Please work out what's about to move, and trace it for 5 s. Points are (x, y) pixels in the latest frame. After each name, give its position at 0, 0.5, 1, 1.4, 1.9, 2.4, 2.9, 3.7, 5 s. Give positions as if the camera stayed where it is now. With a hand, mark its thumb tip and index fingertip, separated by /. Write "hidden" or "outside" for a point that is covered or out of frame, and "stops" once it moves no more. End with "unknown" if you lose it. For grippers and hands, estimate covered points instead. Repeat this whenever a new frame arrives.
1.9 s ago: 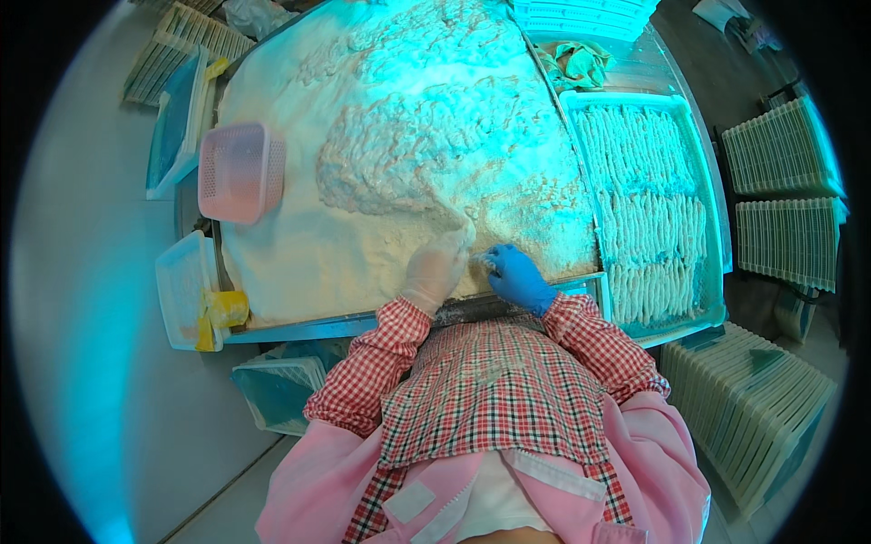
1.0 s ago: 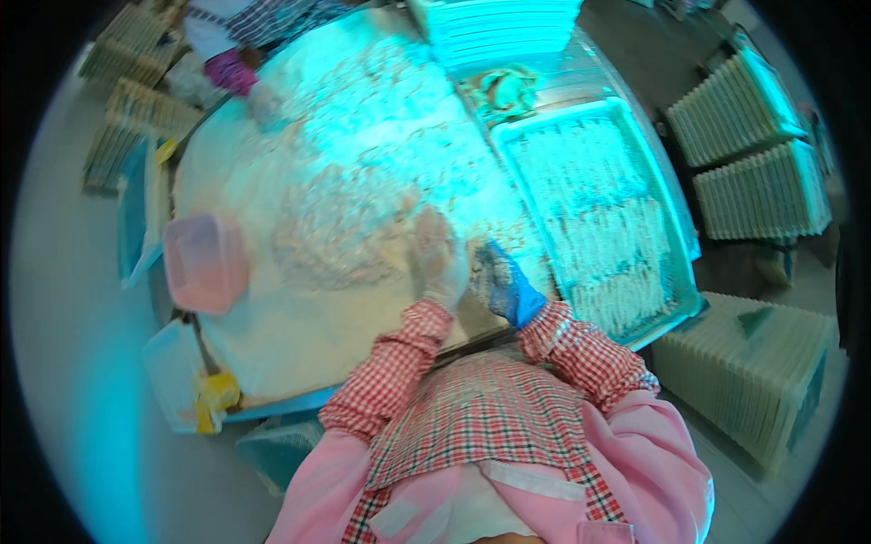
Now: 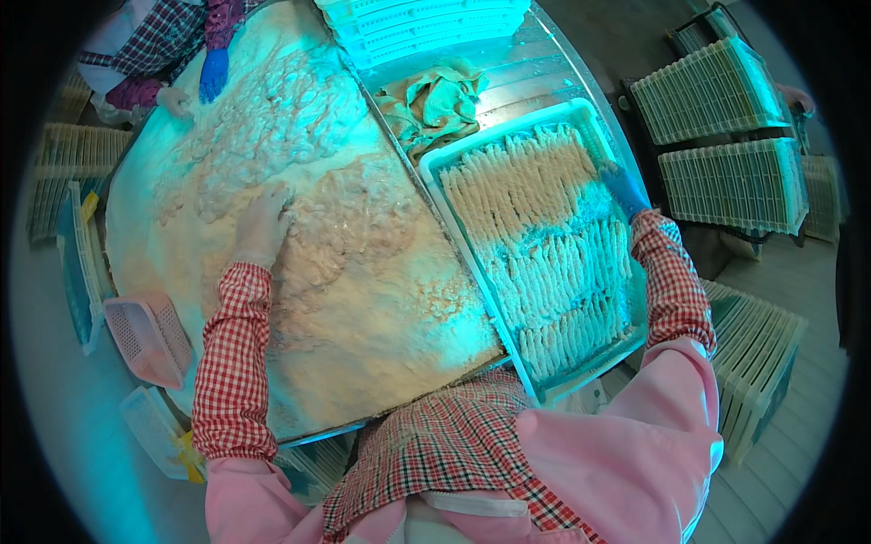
flour-coated meat strip: (287, 209) (269, 224) (333, 367) (326, 358) (336, 352) (365, 342) (319, 369) (374, 361) (582, 148)
left hand: (290, 212)/(287, 192) (271, 229)/(267, 220) (321, 380)/(323, 368) (321, 364)/(319, 352) (344, 366)/(329, 353) (374, 352)/(358, 335) (301, 387)/(296, 375) (349, 354)/(333, 329) (346, 422)/(331, 414)
right hand: (599, 167)/(599, 162) (603, 188)/(607, 184) (445, 296)/(435, 274) (374, 351)/(361, 322) (389, 356)/(374, 340) (420, 334)/(412, 317) (371, 377)/(364, 367) (356, 338)/(334, 334) (581, 118)/(591, 108)

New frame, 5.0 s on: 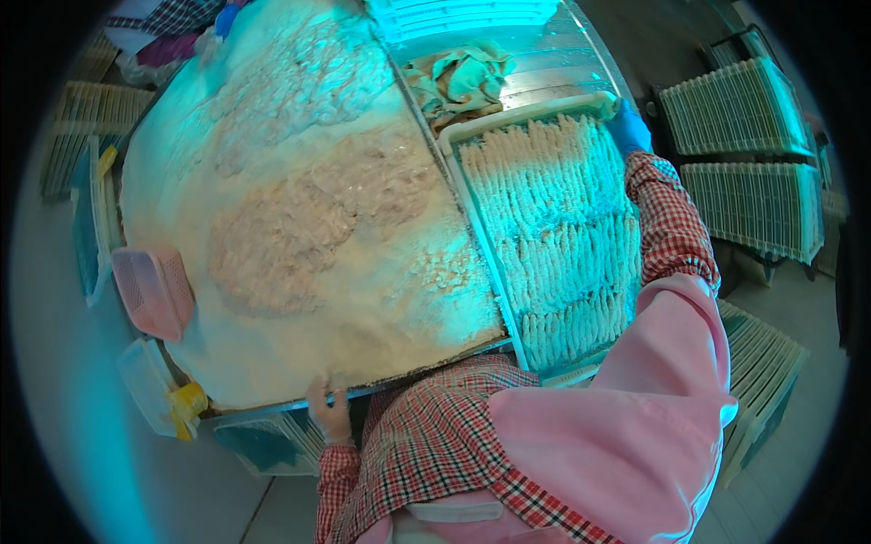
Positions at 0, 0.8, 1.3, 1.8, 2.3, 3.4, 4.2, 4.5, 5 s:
flour-coated meat strip: hidden hidden (299, 311) (287, 344) (294, 333) (281, 349) (311, 346) (299, 360) (366, 353)
left hand: (338, 387)/(325, 377) (334, 292)/(338, 284) (308, 323)/(299, 310) (284, 350)/(284, 341) (296, 342)/(295, 331) (283, 357)/(277, 346) (314, 361)/(301, 348) (290, 368)/(273, 350) (338, 366)/(322, 349)
right hand: (609, 115)/(620, 106) (452, 277)/(444, 259) (341, 335)/(326, 311) (371, 302)/(365, 292) (387, 293)/(387, 279) (400, 280)/(390, 264) (322, 329)/(308, 324) (310, 339)/(297, 337) (348, 352)/(330, 324)

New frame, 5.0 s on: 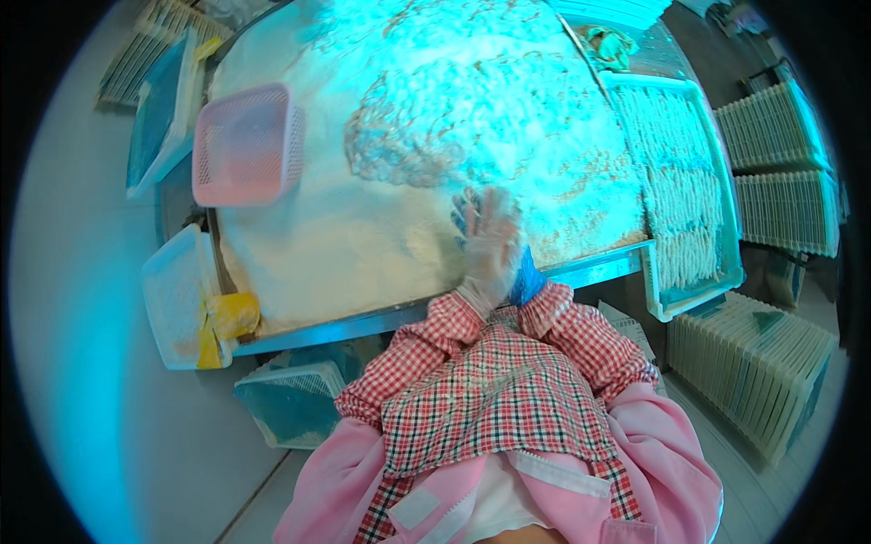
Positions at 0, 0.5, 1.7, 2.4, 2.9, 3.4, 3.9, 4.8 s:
flour-coated meat strip: (530, 238) (600, 237) hidden (624, 218) (624, 218) (605, 209) (570, 214) (502, 226)
left hand: (517, 233)/(515, 201) (583, 161)/(588, 154) (596, 206)/(602, 171) (585, 174)/(584, 165) (558, 196)/(558, 175) (593, 216)/(594, 207) (599, 231)/(605, 198) (460, 226)/(449, 208)
right hand: (521, 226)/(502, 197) (620, 213)/(599, 212) (602, 209)/(582, 187) (652, 202)/(628, 189) (653, 203)/(635, 190) (636, 195)/(616, 180) (594, 211)/(585, 179) (516, 186)/(491, 192)

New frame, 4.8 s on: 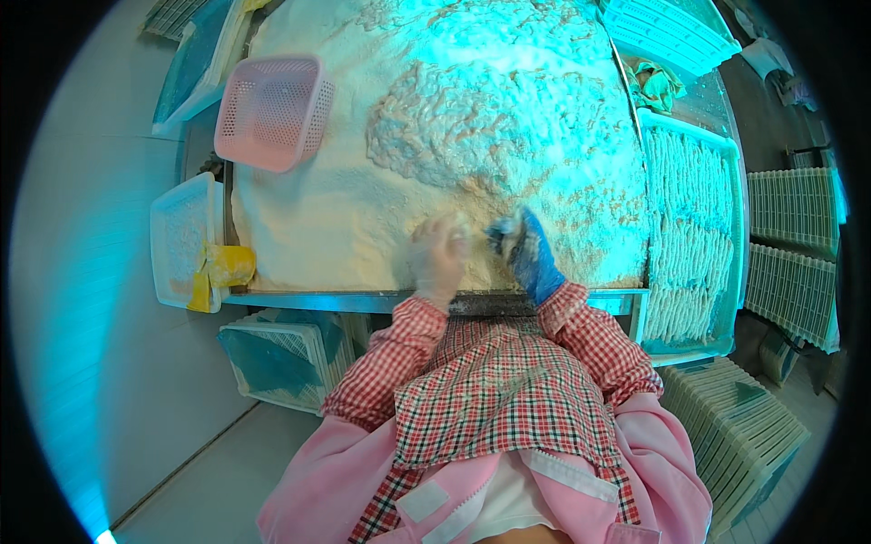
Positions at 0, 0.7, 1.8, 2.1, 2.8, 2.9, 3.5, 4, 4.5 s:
flour-coated meat strip: (501, 241) (527, 256) (523, 249) (536, 247) (565, 245) (565, 246) (570, 251) (579, 259) (708, 321)
left hand: (459, 231)/(454, 211) (524, 222)/(518, 190) (495, 225)/(484, 201) (563, 218)/(559, 188) (556, 222)/(553, 192) (579, 241)/(585, 211) (543, 221)/(535, 192) (559, 220)/(557, 185) (483, 194)/(500, 173)
right hand: (523, 205)/(498, 204) (554, 223)/(527, 208) (548, 220)/(531, 212) (577, 237)/(539, 193) (587, 223)/(567, 212) (580, 228)/(569, 205) (590, 232)/(565, 226) (597, 239)/(581, 229) (727, 314)/(718, 306)

